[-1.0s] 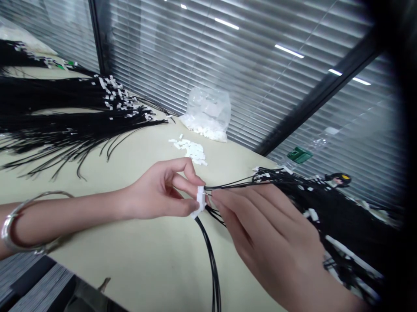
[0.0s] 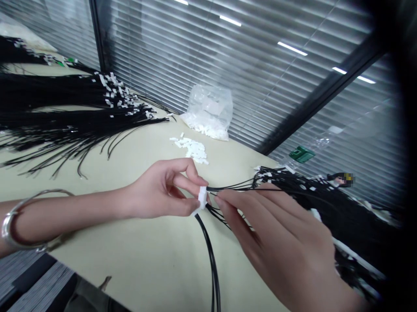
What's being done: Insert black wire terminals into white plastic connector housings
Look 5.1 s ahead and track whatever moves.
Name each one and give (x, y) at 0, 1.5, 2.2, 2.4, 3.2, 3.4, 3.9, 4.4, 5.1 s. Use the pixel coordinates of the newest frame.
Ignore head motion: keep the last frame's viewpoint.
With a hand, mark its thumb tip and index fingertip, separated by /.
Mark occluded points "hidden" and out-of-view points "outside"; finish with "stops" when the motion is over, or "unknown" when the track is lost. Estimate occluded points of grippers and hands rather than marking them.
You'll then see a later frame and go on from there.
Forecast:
black wire harness with white connectors: (203, 199) (196, 199) (195, 189) (196, 198) (194, 177) (187, 162) (198, 186) (208, 195) (213, 195)
left hand: (201, 204)/(197, 191) (192, 204)/(202, 190) (194, 194)/(201, 181) (195, 203)/(203, 188) (197, 176)/(202, 166) (189, 158)/(189, 153) (204, 184)/(204, 182) (207, 196)/(210, 198) (189, 174)/(197, 165)
right hand: (231, 206)/(220, 200) (210, 194)/(209, 201) (225, 160)/(220, 167) (206, 158)/(201, 171) (184, 153)/(183, 151) (218, 165)/(224, 156) (205, 201)/(190, 204) (214, 200)/(200, 199) (215, 203)/(217, 221)

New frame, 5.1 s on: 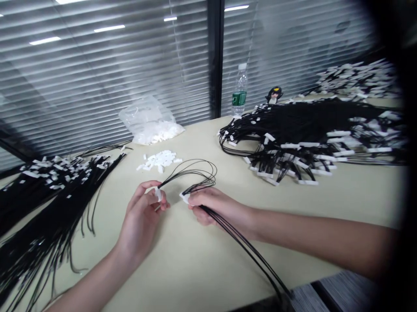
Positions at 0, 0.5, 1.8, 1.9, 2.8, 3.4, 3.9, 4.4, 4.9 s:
black wire harness with white connectors: (186, 196) (183, 199) (179, 205) (179, 207) (177, 204) (176, 206) (172, 205) (172, 207) (170, 203)
left hand: (160, 195)/(161, 184) (159, 192)/(162, 181) (175, 206)/(177, 194) (176, 205)/(178, 194) (174, 202)/(176, 196) (173, 205)/(174, 199) (167, 203)/(167, 193) (171, 205)/(170, 199) (168, 202)/(167, 192)
right hand: (189, 202)/(200, 212) (184, 205)/(194, 216) (184, 208)/(183, 215) (183, 212)/(180, 216) (183, 203)/(184, 219) (183, 205)/(182, 219) (194, 223)/(193, 227) (192, 227)/(205, 236) (192, 207)/(187, 205)

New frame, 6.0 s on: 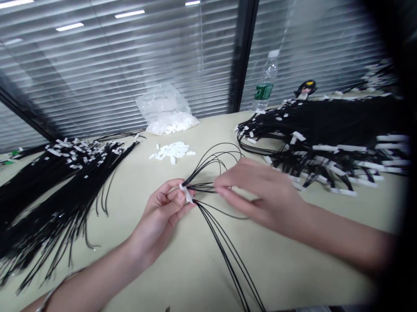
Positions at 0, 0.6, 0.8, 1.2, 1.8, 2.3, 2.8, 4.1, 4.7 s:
black wire harness with white connectors: (188, 194) (190, 197) (190, 197) (190, 197) (190, 198) (191, 199) (192, 201) (198, 208) (197, 208)
left hand: (187, 193)/(186, 183) (188, 197)/(186, 184) (188, 197)/(186, 185) (188, 196)/(187, 185) (188, 196)/(187, 186) (190, 197)/(191, 187) (192, 198)/(192, 190) (198, 205)/(197, 199) (198, 204)/(198, 199)
right hand: (224, 190)/(219, 192) (222, 195)/(219, 199) (222, 194)/(220, 197) (224, 195)/(221, 198) (224, 197)/(219, 198) (232, 209)/(219, 201) (225, 209)/(216, 201) (215, 216)/(209, 214) (214, 213)/(208, 213)

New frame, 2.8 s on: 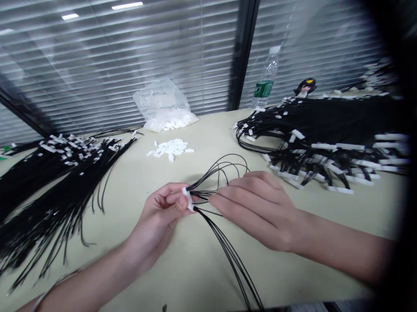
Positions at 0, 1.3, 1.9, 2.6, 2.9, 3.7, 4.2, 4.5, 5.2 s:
black wire harness with white connectors: (190, 199) (196, 206) (195, 206) (195, 206) (195, 205) (186, 195) (192, 202) (195, 206) (195, 205)
left hand: (190, 196)/(190, 188) (196, 203)/(195, 197) (196, 202)/(195, 197) (196, 202)/(196, 195) (196, 202)/(196, 194) (184, 193)/(184, 184) (192, 198)/(192, 191) (196, 202)/(196, 193) (196, 202)/(196, 193)
right hand: (223, 207)/(215, 199) (213, 214)/(207, 213) (212, 212)/(205, 211) (209, 213)/(206, 213) (210, 211)/(207, 212) (221, 205)/(214, 213) (216, 219)/(219, 229) (217, 218)/(224, 232) (217, 220)/(212, 221)

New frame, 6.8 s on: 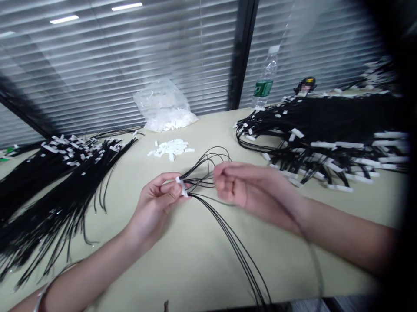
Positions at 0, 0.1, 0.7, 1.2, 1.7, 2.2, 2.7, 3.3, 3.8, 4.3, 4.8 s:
black wire harness with white connectors: (183, 187) (182, 186) (182, 187) (189, 194) (189, 194) (189, 195) (190, 195) (190, 196) (191, 196) (195, 201) (196, 202)
left hand: (184, 186)/(182, 176) (181, 185)/(179, 175) (182, 185)/(180, 178) (189, 193)/(187, 184) (189, 192)/(188, 184) (189, 193)/(188, 185) (189, 193)/(189, 185) (190, 195)/(189, 186) (191, 194)/(191, 186) (196, 199)/(195, 192) (198, 199)/(196, 192)
right hand: (226, 172)/(211, 177) (248, 142)/(229, 139) (275, 113)/(275, 109) (221, 190)/(218, 193) (222, 191)/(224, 197) (223, 192)/(226, 198) (222, 190)/(220, 193) (222, 195)/(220, 194) (222, 190)/(219, 192) (216, 201)/(213, 203) (215, 204)/(214, 208)

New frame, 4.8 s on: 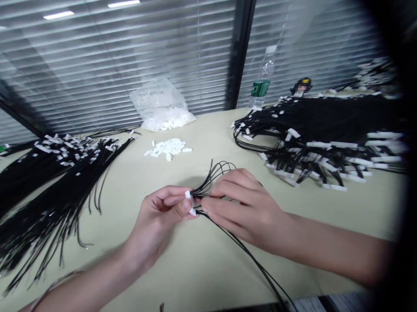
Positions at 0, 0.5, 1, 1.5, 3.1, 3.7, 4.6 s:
black wire harness with white connectors: (192, 203) (192, 204) (187, 200) (176, 184) (180, 187) (186, 192) (177, 184)
left hand: (194, 200)/(192, 192) (192, 200)/(191, 192) (183, 198)/(184, 184) (173, 183)/(171, 171) (181, 189)/(178, 176) (185, 192)/(183, 184) (176, 182)/(174, 175)
right hand: (211, 205)/(210, 209) (207, 207)/(204, 207) (218, 173)/(219, 174) (221, 158)/(208, 165) unknown

